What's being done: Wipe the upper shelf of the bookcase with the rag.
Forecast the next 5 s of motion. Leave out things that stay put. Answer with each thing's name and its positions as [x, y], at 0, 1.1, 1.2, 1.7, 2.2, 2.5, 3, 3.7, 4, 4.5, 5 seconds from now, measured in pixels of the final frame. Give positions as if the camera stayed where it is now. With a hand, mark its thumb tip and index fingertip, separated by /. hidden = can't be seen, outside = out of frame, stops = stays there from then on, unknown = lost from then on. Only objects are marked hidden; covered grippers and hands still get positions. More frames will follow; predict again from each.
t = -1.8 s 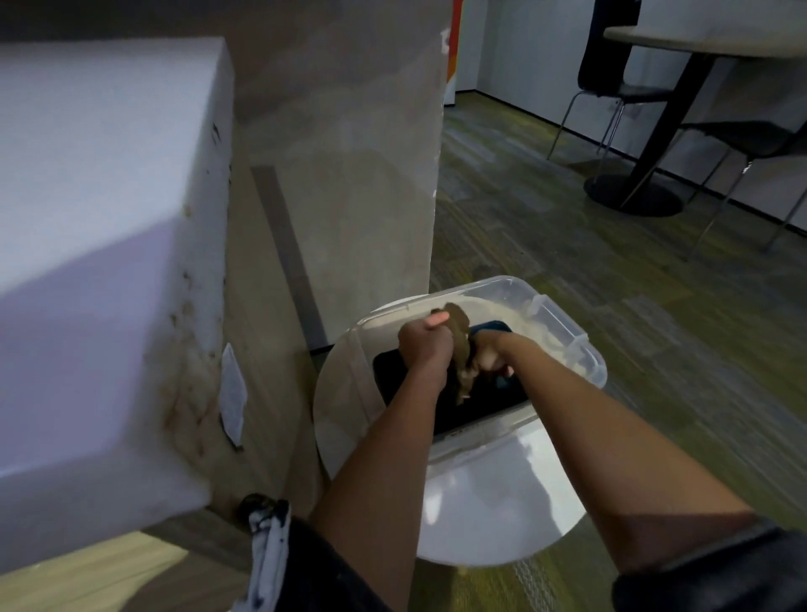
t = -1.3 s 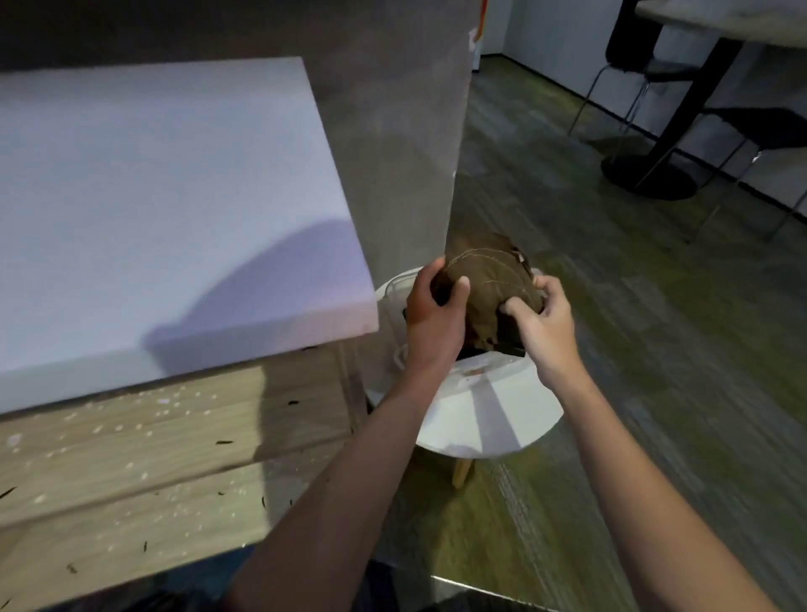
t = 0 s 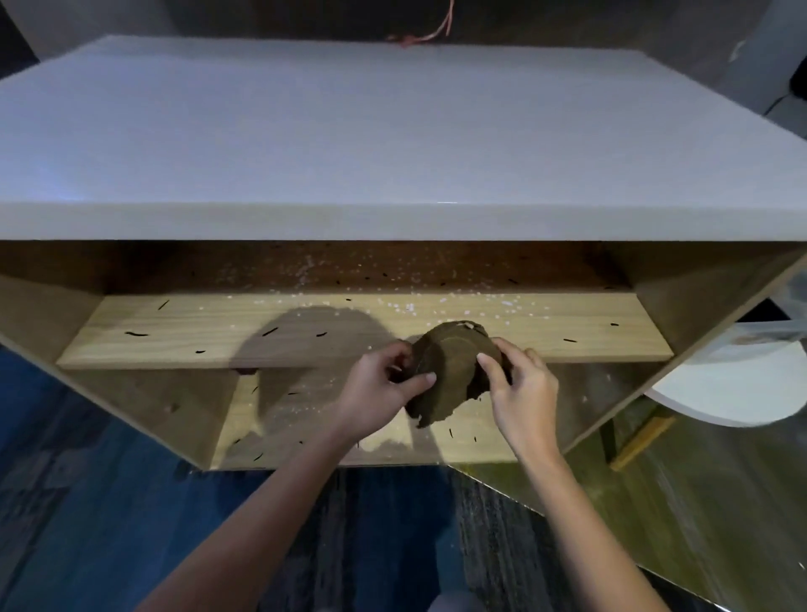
brown cloth rag: [454, 363] [621, 283] [614, 291] [515, 283] [481, 264] [496, 235] [417, 259] [410, 276] [478, 281] [351, 239] [302, 267]
left hand: [434, 373]/[430, 366] [469, 313]/[474, 297] [467, 314]/[471, 296] [461, 311]/[467, 294] [402, 303]/[401, 286] [400, 303]/[396, 283] [396, 302]/[391, 276] [384, 299]/[382, 273] [358, 312]/[363, 288] [210, 293]/[211, 276] [216, 290]/[205, 269]
right hand: [482, 354]/[492, 333] [623, 286]/[622, 257] [612, 302]/[619, 286] [519, 284]/[523, 289] [484, 272]/[501, 261] [501, 240]/[506, 234] [420, 261]/[423, 253] [407, 269]/[400, 265] [475, 285]/[490, 284] [353, 242]/[362, 236] [311, 266]/[313, 271]

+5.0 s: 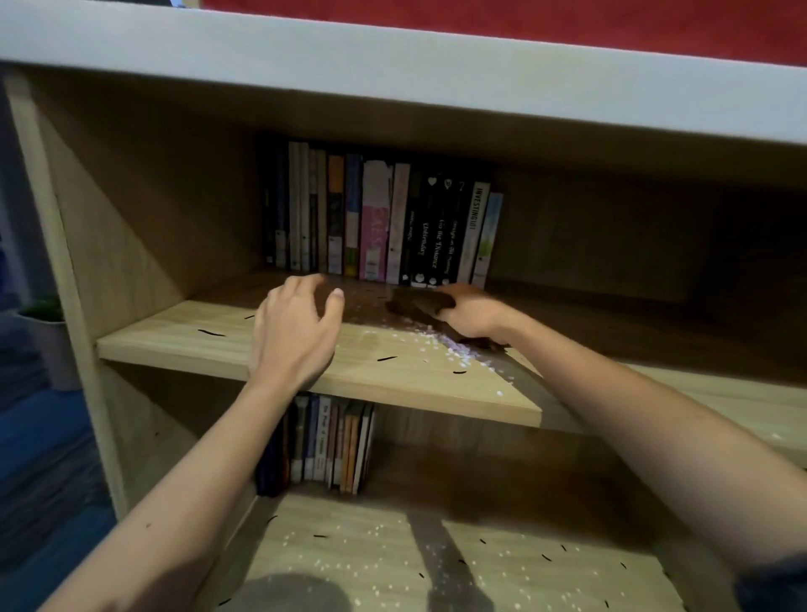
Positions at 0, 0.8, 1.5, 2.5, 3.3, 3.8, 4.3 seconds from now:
brown cloth rag: [424, 307] [403, 286] [340, 313] [451, 330] [464, 326] [555, 345] [463, 311]
left hand: [337, 286]/[325, 271] [335, 294]/[335, 278] [286, 300]/[286, 270] [399, 331]/[396, 302] [398, 331]/[393, 303] [406, 323]/[401, 310] [379, 311]/[389, 300]
right hand: [436, 305]/[434, 316] [419, 279]/[396, 275] [357, 309]/[315, 319] [461, 334]/[464, 346] [474, 334]/[457, 332] [568, 346]/[557, 336] [478, 314]/[467, 307]

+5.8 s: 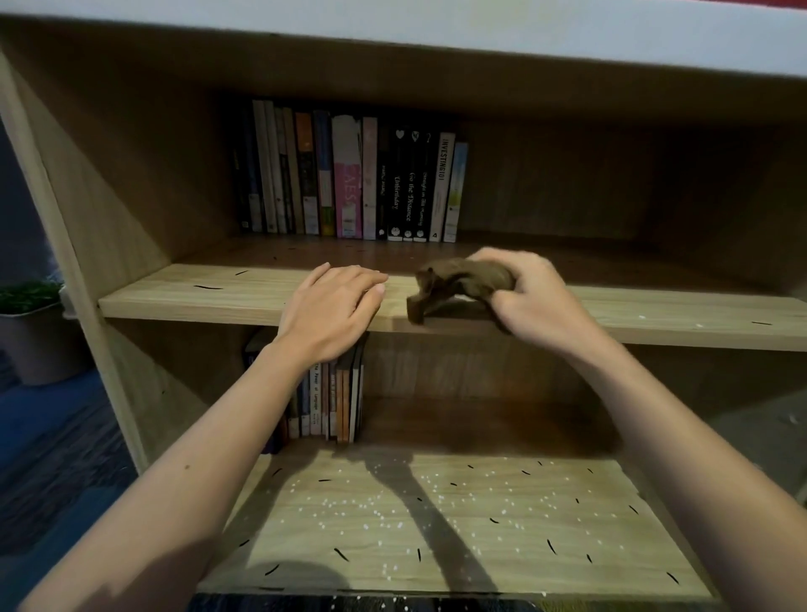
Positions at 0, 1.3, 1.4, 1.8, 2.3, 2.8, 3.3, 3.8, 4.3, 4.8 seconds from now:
brown cloth rag: [460, 285] [375, 237] [333, 244] [314, 211] [285, 226] [275, 270] [266, 286] [270, 268] [275, 249] [300, 234]
left hand: [381, 281]/[388, 273] [254, 222]/[258, 211] [245, 219]/[253, 209] [216, 233]/[231, 234] [172, 216]/[177, 205] [206, 232]/[213, 223] [217, 268]/[222, 261] [215, 272]/[222, 261] [217, 268]/[211, 249] [145, 225]/[161, 213]
right hand: [488, 289]/[458, 283] [390, 245]/[384, 247] [347, 252]/[342, 259] [333, 216]/[325, 221] [304, 229]/[305, 216] [288, 270]/[285, 282] [302, 286]/[261, 292] [304, 276]/[256, 260] [304, 259]/[263, 239] [291, 204]/[296, 216]

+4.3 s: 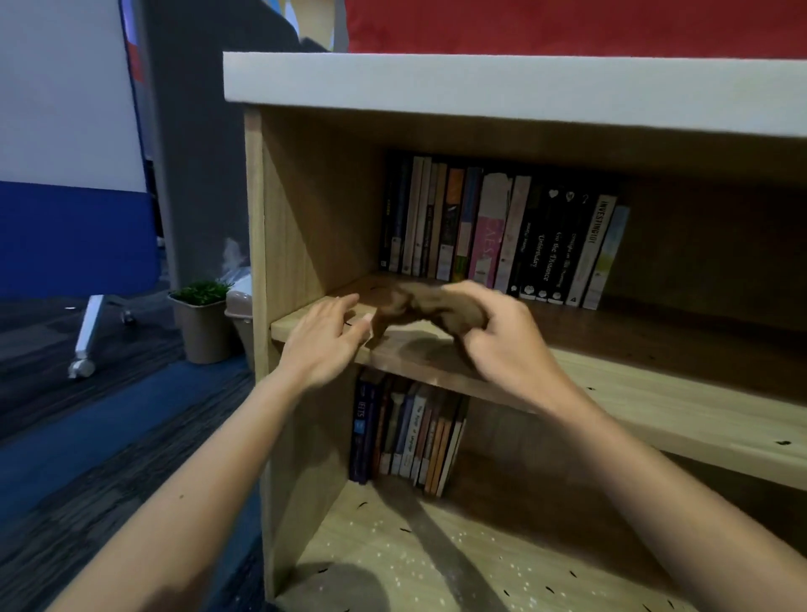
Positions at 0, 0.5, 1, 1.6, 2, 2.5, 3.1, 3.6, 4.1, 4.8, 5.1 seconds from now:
brown cloth rag: [431, 309] [447, 291] [399, 295] [368, 473] [412, 419] [445, 256] [368, 328] [389, 321] [409, 316] [369, 298] [414, 320]
left hand: [367, 312]/[362, 292] [320, 268]/[331, 257] [332, 279]/[343, 268] [332, 280]/[348, 276] [332, 283]/[348, 279] [325, 278]/[344, 270] [303, 299]/[327, 278] [300, 306]/[330, 281] [312, 313]/[318, 322] [311, 313]/[312, 327] [315, 314]/[313, 329]
right hand: [456, 323]/[424, 300] [446, 262]/[445, 272] [409, 278]/[403, 287] [398, 461]/[366, 430] [427, 377]/[415, 374] [442, 232]/[427, 223] [358, 329]/[356, 337] [383, 321]/[363, 320] [398, 310]/[383, 309] [365, 298]/[350, 298] [411, 317]/[387, 318]

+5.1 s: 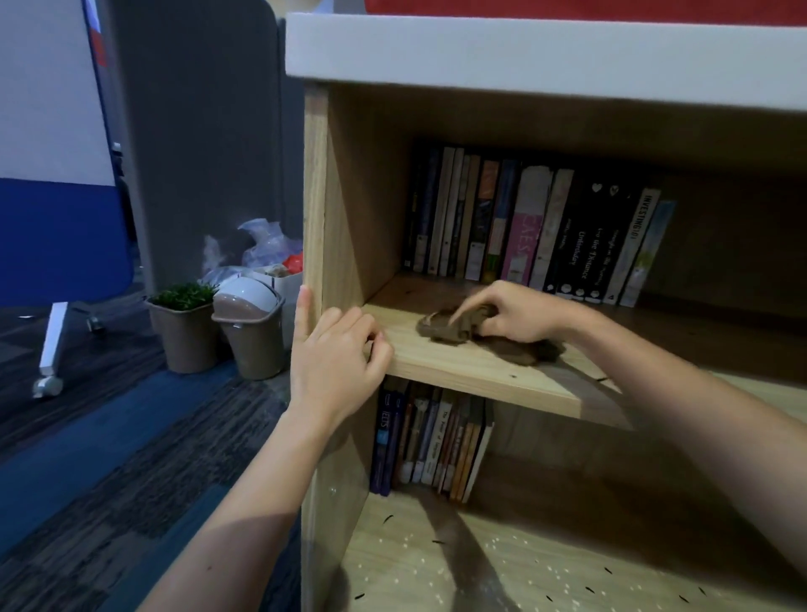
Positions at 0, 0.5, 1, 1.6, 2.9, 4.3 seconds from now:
brown cloth rag: [477, 331] [547, 355] [531, 375] [505, 329] [442, 290] [440, 311]
left hand: [375, 329]/[368, 345] [473, 364]/[473, 366] [477, 369]/[477, 352] [418, 318]/[416, 311] [423, 314]/[408, 300] [423, 315]/[407, 296]
right hand: [473, 327]/[446, 328] [557, 355]/[518, 358] [567, 372]/[518, 383] [510, 327]/[495, 333] [451, 291]/[446, 302] [437, 309]/[407, 307]

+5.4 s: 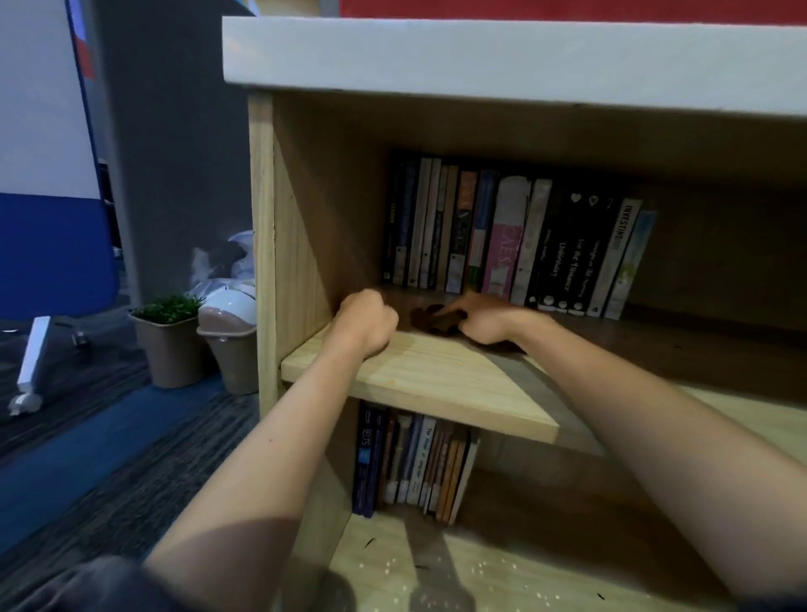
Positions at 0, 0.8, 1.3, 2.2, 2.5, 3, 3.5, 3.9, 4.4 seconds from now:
brown cloth rag: [444, 321] [462, 403] [576, 336] [614, 377] [675, 391] [671, 428] [632, 399] [635, 426] [627, 414]
left hand: [379, 309]/[380, 311] [373, 334]/[381, 329] [433, 348]/[452, 336] [538, 371]/[532, 354] [543, 369]/[541, 355] [608, 425]/[600, 439] [609, 372]/[608, 364] [715, 438]/[650, 379] [638, 422]/[664, 415]
right hand: [455, 318]/[427, 322] [504, 379]/[447, 410] [585, 329]/[537, 338] [643, 370]/[581, 369] [698, 387]/[639, 383] [719, 436]/[646, 427] [641, 407]/[608, 372] [718, 389]/[681, 366] [695, 404]/[669, 402]

